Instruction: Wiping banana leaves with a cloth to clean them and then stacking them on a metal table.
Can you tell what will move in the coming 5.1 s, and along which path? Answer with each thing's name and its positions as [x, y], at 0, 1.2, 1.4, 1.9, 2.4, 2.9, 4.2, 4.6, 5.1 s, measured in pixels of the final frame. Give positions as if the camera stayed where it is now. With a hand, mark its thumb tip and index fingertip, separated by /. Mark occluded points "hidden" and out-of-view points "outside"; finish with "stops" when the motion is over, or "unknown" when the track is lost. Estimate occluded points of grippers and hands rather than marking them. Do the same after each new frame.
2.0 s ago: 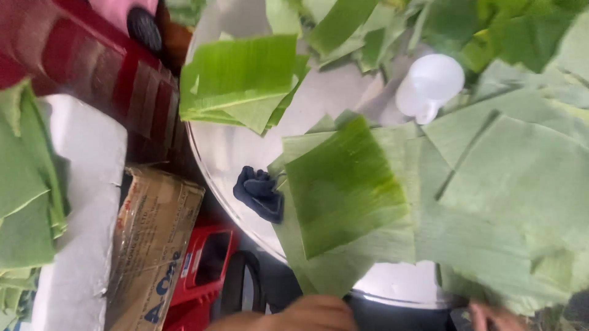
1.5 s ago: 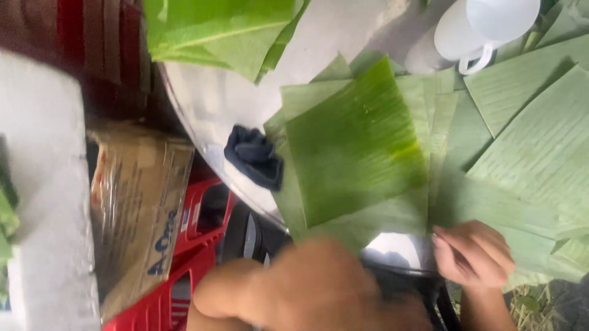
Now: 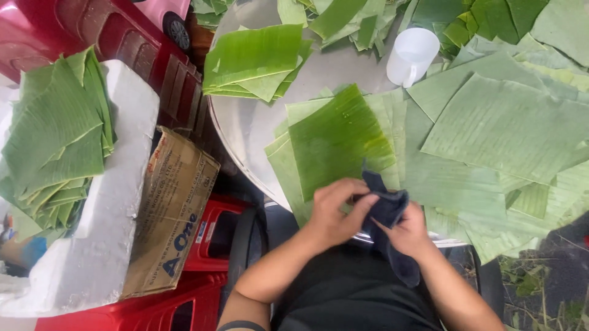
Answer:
dark blue cloth: [388, 219] [309, 165] [309, 165] [309, 165] [306, 154] [332, 127] [458, 142] [321, 140] [292, 157]
small square banana leaf: [339, 143] [339, 143] [339, 143] [339, 143] [339, 143] [337, 142] [332, 126] [338, 154] [336, 156]
left hand: [378, 198]/[371, 194] [307, 196]/[280, 147] [306, 196]/[280, 147] [307, 196]/[282, 147] [315, 196]/[280, 147] [318, 197]/[301, 155] [265, 100]/[272, 92] [278, 152]/[279, 146] [276, 163]/[277, 152]
right hand: [372, 216]/[376, 205] [339, 147]/[321, 159] [349, 144]/[329, 159] [358, 148]/[336, 171] [308, 163]/[299, 156] [329, 120]/[322, 118] [490, 140]/[491, 129] [312, 133]/[314, 125] [303, 168]/[288, 156]

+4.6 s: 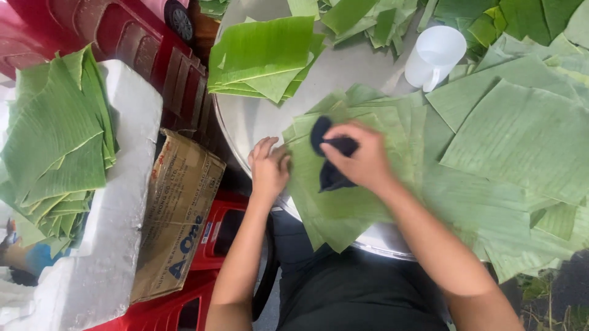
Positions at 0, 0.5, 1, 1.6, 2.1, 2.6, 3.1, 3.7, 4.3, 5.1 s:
dark blue cloth: [335, 156] [301, 166] [396, 188] [322, 155] [315, 166] [421, 166] [426, 210] [302, 131] [300, 144] [307, 152]
small square banana leaf: [350, 164] [347, 166] [347, 166] [347, 166] [347, 166] [354, 168] [291, 69] [262, 64] stops
left hand: [287, 159]/[287, 153] [283, 170]/[285, 158] [304, 173]/[288, 157] [302, 175]/[289, 157] [299, 174]/[290, 158] [298, 155]/[295, 149] [229, 87]/[233, 84] [299, 161]/[284, 101] [300, 156]/[289, 109] [298, 162]/[285, 131]
right hand: [325, 147]/[328, 139] [312, 176]/[296, 164] [398, 181]/[391, 166] [328, 151]/[321, 137] [321, 182]/[312, 168] [422, 161]/[420, 145] [425, 202]/[424, 188] [311, 139]/[300, 126] [308, 156]/[299, 151] [305, 144]/[297, 138]

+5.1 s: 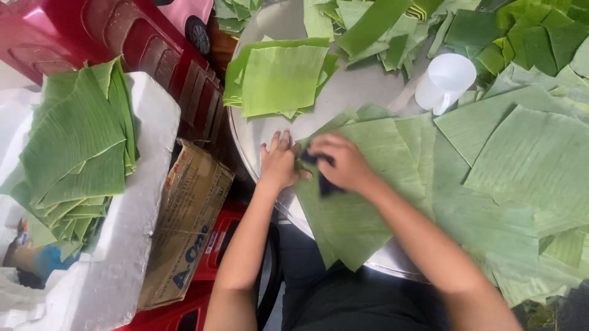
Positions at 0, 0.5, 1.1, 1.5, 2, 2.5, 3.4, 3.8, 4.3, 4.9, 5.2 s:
dark blue cloth: [321, 168] [347, 134] [304, 161] [385, 144] [340, 170] [330, 187] [458, 231] [485, 241] [442, 232] [374, 155] [311, 178]
rectangular banana leaf: [361, 184] [361, 184] [361, 184] [361, 184] [361, 184] [361, 184] [372, 187] [375, 156] [359, 181] [347, 171] [347, 171]
left hand: [310, 178]/[298, 146] [309, 178]/[297, 147] [302, 175]/[293, 152] [310, 178]/[299, 151] [308, 181]/[297, 148] [309, 177]/[301, 150] [299, 145]/[307, 144] [297, 106]/[310, 103] [330, 247]/[344, 245] stops
right hand: [319, 160]/[311, 154] [351, 145]/[344, 130] [307, 167]/[301, 147] [392, 147]/[391, 131] [346, 191]/[339, 173] [333, 207]/[329, 191] [468, 215]/[466, 207] [497, 223]/[498, 212] [451, 235]/[446, 225] [375, 153]/[370, 145] [328, 181]/[309, 184]

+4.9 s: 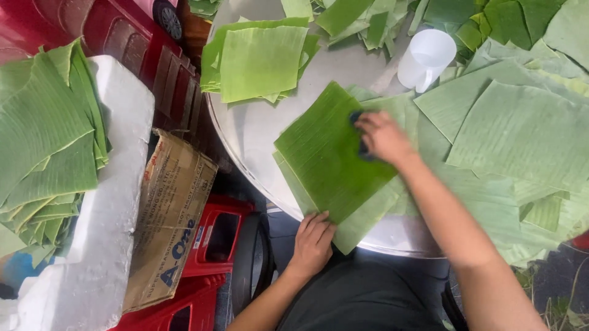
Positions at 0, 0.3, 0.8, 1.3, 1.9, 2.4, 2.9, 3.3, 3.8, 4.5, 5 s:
dark blue cloth: [361, 134] [299, 162] [327, 95] [392, 62] [396, 151] [297, 168] [353, 110] [360, 139] [322, 159] [352, 149] [293, 161]
rectangular banana leaf: [335, 152] [335, 152] [335, 152] [347, 125] [278, 75] stops
square ribbed banana leaf: hidden hidden hidden [347, 175] [347, 175] [347, 175] [347, 175] [368, 199] [372, 206] [357, 181] [365, 166]
left hand: [323, 229]/[334, 227] [324, 228]/[333, 229] [322, 227]/[332, 226] [282, 120]/[288, 121] [244, 120]/[237, 115] [283, 178]/[281, 170] [292, 177]/[285, 174] [324, 189]/[329, 161] [330, 205]/[315, 162] [319, 203]/[297, 167] [310, 197]/[278, 154]
right hand: [361, 133]/[357, 124] [316, 164]/[297, 168] [334, 102]/[322, 92] [402, 53]/[394, 36] [400, 146]/[395, 135] [301, 171]/[290, 164] [357, 101]/[352, 91] [358, 127]/[352, 118] [324, 155]/[317, 148] [355, 150]/[349, 138] [298, 183]/[291, 165]

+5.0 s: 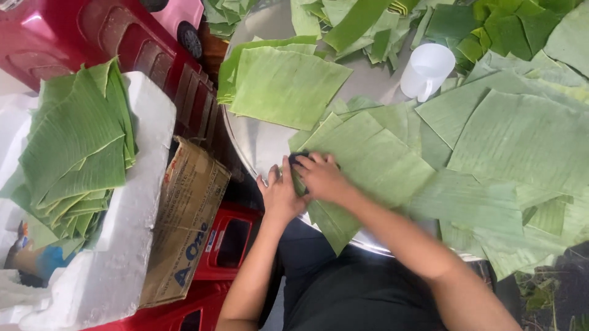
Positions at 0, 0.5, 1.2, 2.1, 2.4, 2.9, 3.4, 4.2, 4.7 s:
dark blue cloth: [298, 165] [372, 130] [356, 165] [417, 158] [430, 179] [416, 172] [299, 148] [342, 147] [351, 181]
square ribbed banana leaf: [366, 170] [357, 175] [363, 179] [350, 168] [352, 173] [344, 169] [354, 169] [351, 175] [356, 172]
left hand: [314, 198]/[284, 158] [317, 198]/[293, 162] [317, 199]/[297, 165] [353, 231]/[353, 219] [334, 223]/[342, 211] [291, 156]/[292, 153] [292, 178]/[293, 173] [295, 176]/[291, 168] [294, 172]/[297, 166]
right hand: [303, 185]/[296, 169] [371, 136]/[369, 124] [362, 179]/[354, 176] [413, 173]/[413, 155] [440, 161]/[439, 150] [428, 155]/[415, 134] [298, 176]/[294, 157] [349, 164]/[341, 159] [361, 201]/[351, 195]

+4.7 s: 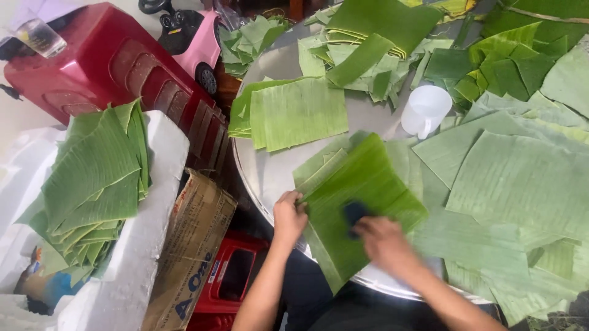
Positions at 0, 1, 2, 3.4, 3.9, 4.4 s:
dark blue cloth: [355, 217] [400, 201] [315, 179] [378, 181] [337, 191] [316, 213]
square ribbed banana leaf: [361, 207] [283, 121] stops
pale green banana leaf: hidden [345, 208] [345, 208] [364, 207] stops
left hand: [299, 205]/[303, 199] [264, 138]/[234, 133] [297, 220]/[298, 208] [322, 230]/[308, 196] [313, 227]/[296, 194] [313, 230]/[296, 194]
right hand: [365, 238]/[355, 231] [403, 225]/[396, 212] [327, 197]/[318, 190] [378, 183]/[379, 174] [333, 192]/[337, 192] [315, 226]/[315, 210]

